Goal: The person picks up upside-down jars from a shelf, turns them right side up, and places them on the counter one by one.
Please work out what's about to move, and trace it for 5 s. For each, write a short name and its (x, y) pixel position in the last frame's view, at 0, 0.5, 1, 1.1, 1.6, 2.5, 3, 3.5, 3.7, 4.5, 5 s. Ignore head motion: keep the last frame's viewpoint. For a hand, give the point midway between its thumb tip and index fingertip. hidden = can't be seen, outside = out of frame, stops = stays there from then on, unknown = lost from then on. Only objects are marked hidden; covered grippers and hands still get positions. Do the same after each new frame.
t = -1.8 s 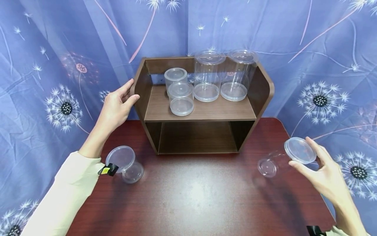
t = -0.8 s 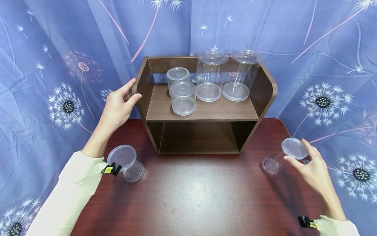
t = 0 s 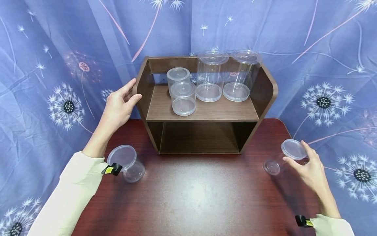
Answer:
right hand: (296, 150) (298, 150) (307, 138) (308, 134) (305, 113) (279, 64) (262, 56) (254, 63) (253, 65) (250, 65) (255, 55)

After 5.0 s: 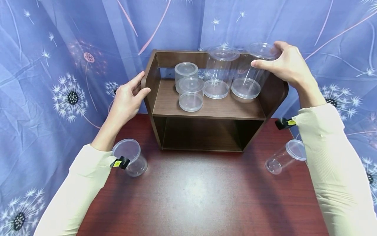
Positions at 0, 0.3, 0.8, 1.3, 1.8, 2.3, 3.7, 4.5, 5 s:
large clear plastic jar: (254, 70) (257, 67) (265, 66) (281, 68) (291, 89) (289, 117) (260, 151) (247, 156) (241, 159)
left hand: (149, 80) (149, 80) (149, 80) (149, 80) (149, 80) (149, 80) (149, 81) (146, 82) (151, 100)
right hand: (267, 53) (268, 53) (277, 52) (303, 53) (314, 76) (314, 108) (280, 145) (266, 152) (260, 153)

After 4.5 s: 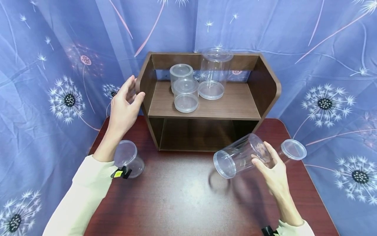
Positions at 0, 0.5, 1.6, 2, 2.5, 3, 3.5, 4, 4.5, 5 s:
large clear plastic jar: (242, 156) (236, 159) (226, 160) (223, 161) (218, 163) (213, 164) (211, 164) (205, 162) (195, 159) (190, 161)
left hand: (141, 84) (145, 101) (183, 154) (191, 163) (196, 170) (198, 172) (196, 169) (189, 165) (177, 160) (172, 160)
right hand: (261, 152) (255, 153) (246, 155) (242, 157) (238, 157) (234, 159) (233, 160) (234, 157) (245, 148) (271, 127)

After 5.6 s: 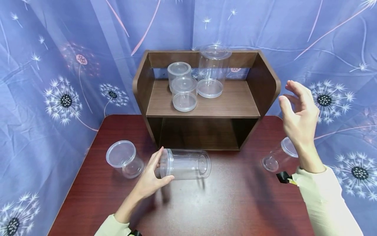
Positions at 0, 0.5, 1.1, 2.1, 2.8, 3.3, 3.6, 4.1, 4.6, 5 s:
large clear plastic jar: (185, 165) (182, 166) (175, 165) (165, 165) (163, 162) (161, 162) stops
left hand: (170, 161) (171, 162) (169, 158) (166, 156) (165, 155) (164, 155) (162, 155) (160, 155) (160, 152) (159, 132)
right hand: (287, 90) (277, 82) stops

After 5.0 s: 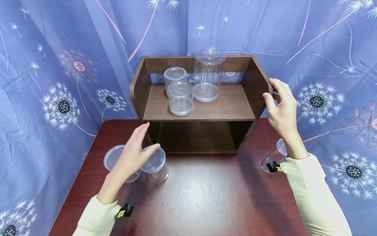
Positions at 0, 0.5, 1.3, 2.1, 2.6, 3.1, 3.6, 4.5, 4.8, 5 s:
small clear plastic jar: (180, 98) (180, 98) (180, 98) (181, 98) (181, 98) (180, 99) (180, 102) (175, 113) (177, 118) (178, 121)
left hand: (156, 135) (164, 111) (176, 90) (180, 89) (181, 89) (181, 90) (179, 93) (174, 104) (174, 109) (176, 113)

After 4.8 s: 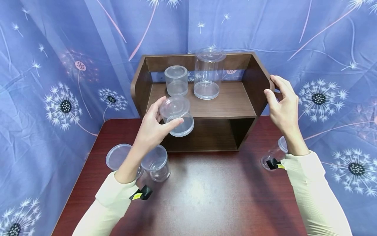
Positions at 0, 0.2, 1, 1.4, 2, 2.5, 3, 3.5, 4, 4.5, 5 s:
small clear plastic jar: (178, 117) (179, 119) (187, 133) (191, 135) (195, 139) (197, 143) (201, 147) (205, 149) (210, 152) (212, 156) (213, 156)
left hand: (175, 108) (177, 112) (185, 124) (187, 127) (189, 132) (190, 138) (193, 141) (197, 143) (201, 146) (201, 150) (202, 154)
right hand: (270, 83) (270, 82) (271, 82) (280, 87) (271, 122) (244, 144) (227, 156) (217, 159) (214, 160) (216, 162) (220, 161)

